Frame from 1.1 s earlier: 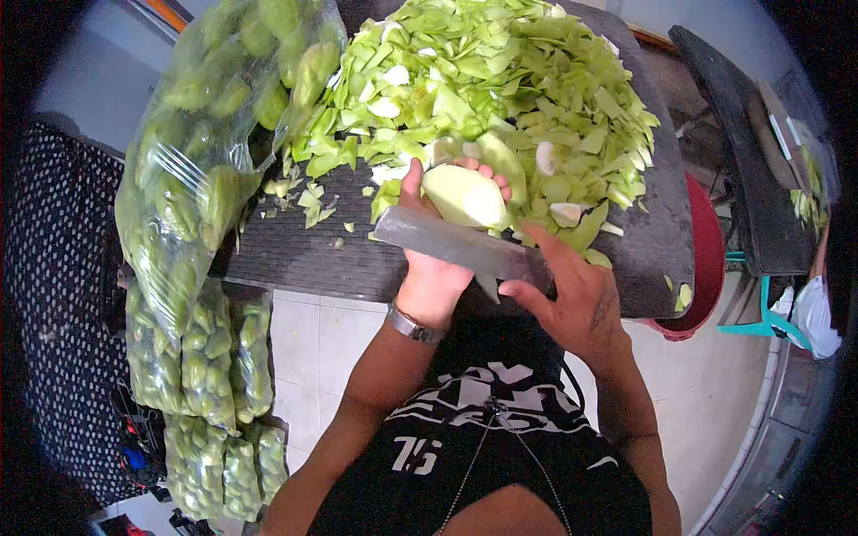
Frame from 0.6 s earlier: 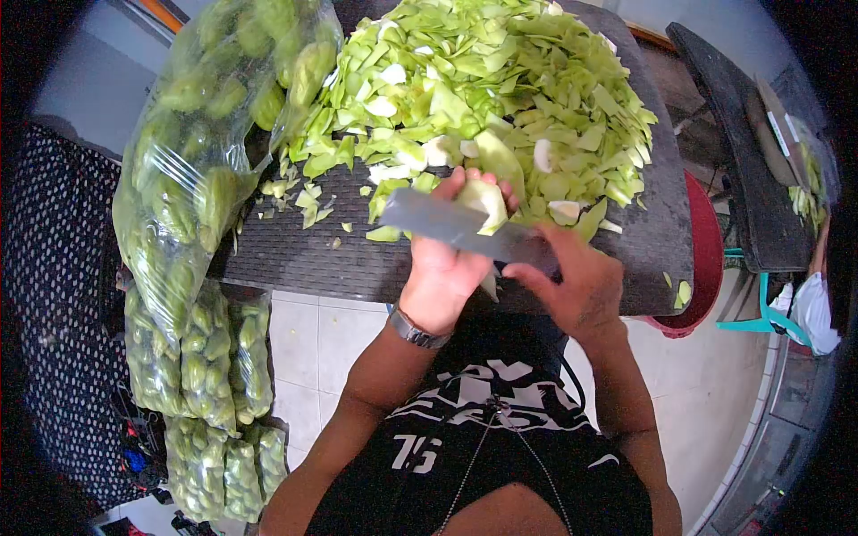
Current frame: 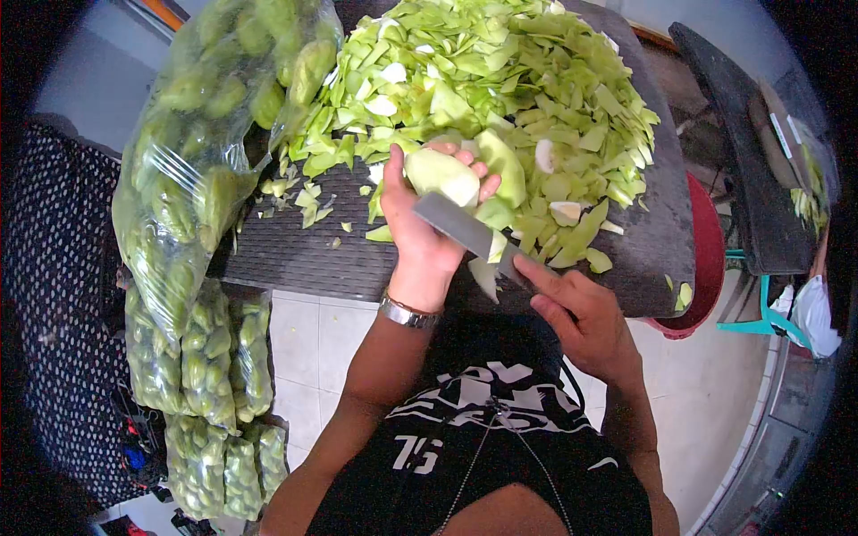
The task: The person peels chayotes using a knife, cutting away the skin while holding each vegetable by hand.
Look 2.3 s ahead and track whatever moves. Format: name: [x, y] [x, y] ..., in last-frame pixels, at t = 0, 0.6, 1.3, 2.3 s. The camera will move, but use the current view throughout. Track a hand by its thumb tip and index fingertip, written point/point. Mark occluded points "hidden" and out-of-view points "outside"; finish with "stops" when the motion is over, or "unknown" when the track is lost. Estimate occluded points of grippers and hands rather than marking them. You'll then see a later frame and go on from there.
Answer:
peeled chayote half: [441, 177] [442, 176] [427, 170] [459, 183]
large steel knife with dark handle: [493, 248] [501, 251] [579, 251] [528, 248]
left hand: [394, 149]/[448, 148] [395, 146]/[446, 146] [390, 127]/[427, 135] [421, 140]/[474, 146]
right hand: [539, 305]/[525, 261] [542, 306]/[529, 262] [593, 303]/[582, 264] [555, 297]/[555, 247]

